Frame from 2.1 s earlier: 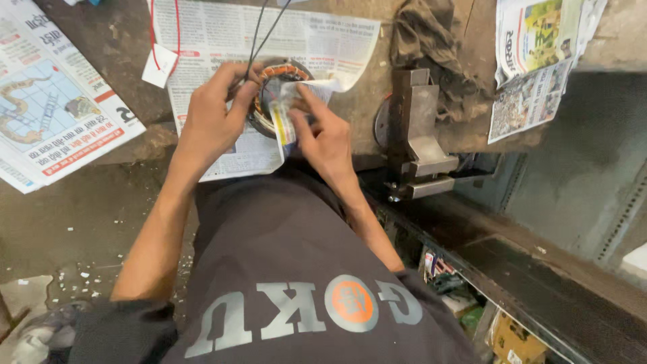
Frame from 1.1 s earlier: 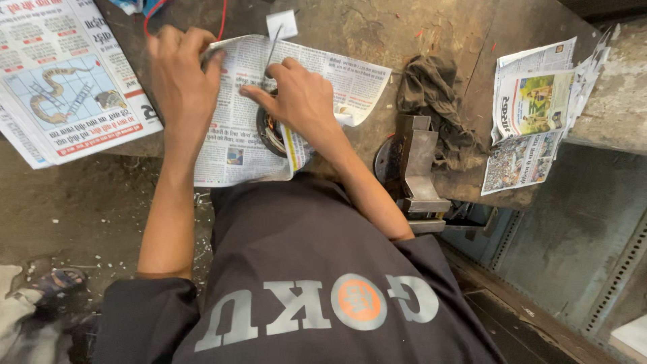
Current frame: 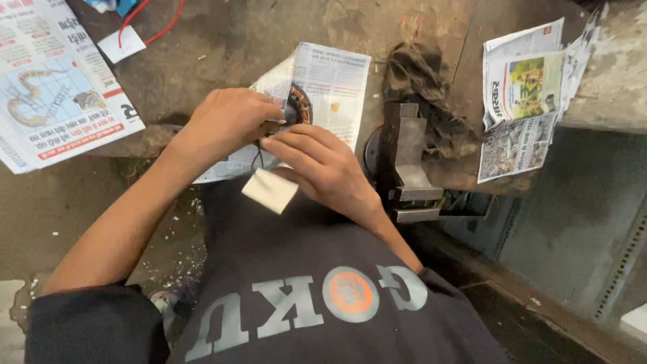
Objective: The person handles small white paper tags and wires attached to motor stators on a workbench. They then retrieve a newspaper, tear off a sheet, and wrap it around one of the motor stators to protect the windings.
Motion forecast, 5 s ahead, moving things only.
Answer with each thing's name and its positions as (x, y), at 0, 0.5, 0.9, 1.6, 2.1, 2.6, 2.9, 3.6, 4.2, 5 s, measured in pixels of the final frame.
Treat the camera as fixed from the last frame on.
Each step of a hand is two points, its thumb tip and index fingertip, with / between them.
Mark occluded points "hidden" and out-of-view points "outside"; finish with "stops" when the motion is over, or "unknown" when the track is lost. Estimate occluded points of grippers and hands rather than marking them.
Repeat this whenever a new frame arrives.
round copper-wound stator with black wires and tag: (286, 109) (285, 112) (288, 111) (276, 128) (255, 136) (252, 118) (266, 111) (266, 107) stops
single newspaper sheet: (298, 106) (296, 109) (293, 104) (270, 124) (249, 134) (257, 117) (263, 115) (249, 89) (250, 86) (250, 92)
left hand: (271, 128)/(273, 123) (278, 118)/(272, 108) (275, 135)/(289, 111) (284, 156)/(273, 139) (216, 173)/(184, 137) (243, 152)/(239, 141) (256, 170)/(247, 142) (293, 166)/(279, 128) (297, 152)/(285, 132) (270, 152)/(281, 139)
right hand: (291, 171)/(284, 151) (299, 146)/(300, 139) (277, 165)/(282, 138) (318, 114)/(313, 93) (296, 150)/(286, 135) (260, 155)/(253, 128) (285, 123)/(280, 113) (277, 130)/(269, 110) (308, 146)/(276, 116) (302, 124)/(294, 109)

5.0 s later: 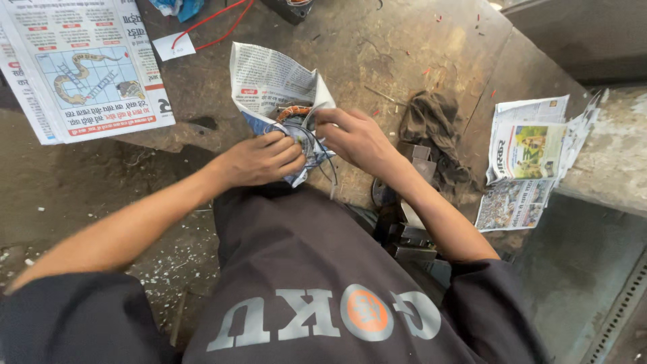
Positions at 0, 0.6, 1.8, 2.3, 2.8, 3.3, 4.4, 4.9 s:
single newspaper sheet: (281, 106) (279, 103) (276, 103) (277, 105) (277, 105) (278, 112) (299, 127) (291, 131)
left hand: (287, 165)/(300, 154) (302, 165)/(300, 152) (300, 170)/(306, 153) (303, 165)/(311, 137) (303, 164)/(312, 141) (304, 164)/(311, 138) (303, 161)/(317, 138) (301, 167)/(305, 154)
right hand: (323, 145)/(319, 130) (327, 149)/(316, 140) (324, 158)/(309, 133) (323, 123)/(314, 105) (320, 126)/(312, 108) (278, 82)/(270, 41) (309, 104)/(299, 88) (309, 154)/(310, 130)

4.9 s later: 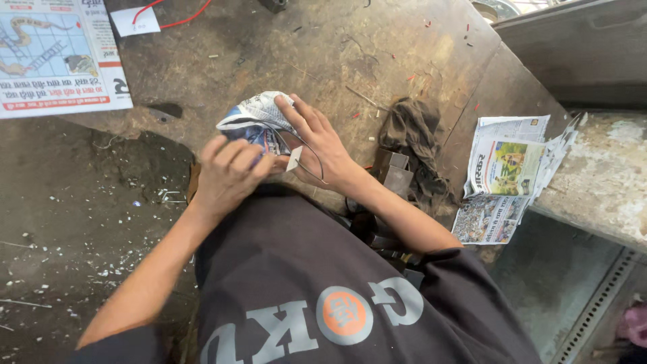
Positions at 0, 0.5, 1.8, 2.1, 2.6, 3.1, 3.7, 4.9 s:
single newspaper sheet: (260, 126) (267, 123) (252, 112) (260, 122) (299, 64) (313, 72) stops
folded newspaper with green-yellow photo: (508, 163) (508, 163) (508, 163) (508, 163) (508, 163) (508, 163) (510, 162) (301, 164)
left hand: (272, 166)/(275, 152) (280, 168)/(261, 116) (265, 143)/(276, 130) (216, 114)/(215, 83) (23, 103)/outside (174, 88)/(188, 74) (232, 171)/(247, 140) (280, 148)/(314, 154)
right hand: (281, 153)/(283, 127) (289, 164)/(280, 139) (247, 159)/(275, 93) (246, 149)/(292, 96) (274, 85)/(341, 51) (473, 203)/(495, 195) (473, 188)/(485, 182) (314, 248)/(327, 252)

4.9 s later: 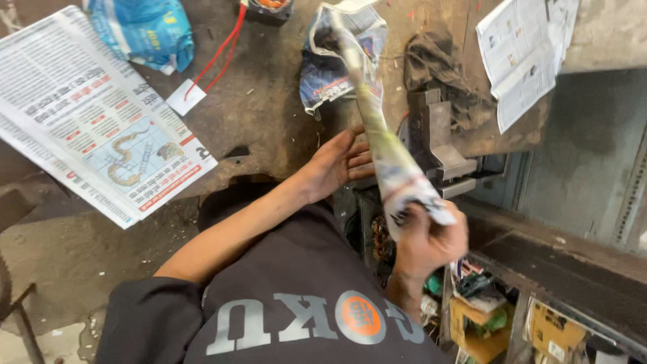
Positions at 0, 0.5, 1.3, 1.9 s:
orange-wound stator with red wires and tag: (268, 7) (268, 7) (264, 29) (300, 166)
folded newspaper with green-yellow photo: (384, 142) (407, 87) (387, 95) (387, 103)
left hand: (346, 136)/(366, 125) (306, 141)/(303, 127) (291, 56)/outside (321, 205)/(284, 125)
right hand: (417, 198)/(430, 196) (466, 129)/(464, 121) (394, 151)/(391, 141) (381, 187)/(407, 168)

